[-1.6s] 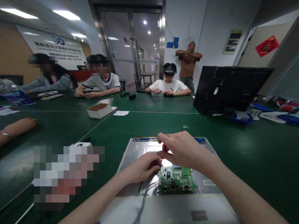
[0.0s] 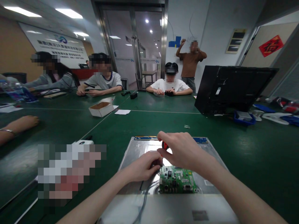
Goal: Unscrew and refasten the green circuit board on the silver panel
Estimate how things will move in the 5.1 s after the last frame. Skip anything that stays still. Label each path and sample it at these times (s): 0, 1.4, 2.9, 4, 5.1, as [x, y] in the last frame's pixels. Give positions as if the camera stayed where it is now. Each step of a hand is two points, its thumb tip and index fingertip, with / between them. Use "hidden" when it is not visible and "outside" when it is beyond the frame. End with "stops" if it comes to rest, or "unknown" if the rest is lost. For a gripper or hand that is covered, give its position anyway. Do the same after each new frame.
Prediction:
right hand: [164, 149]/[160, 144] [165, 151]/[162, 147] [164, 155]/[162, 148] [164, 151]/[161, 147] [165, 154]/[162, 147]

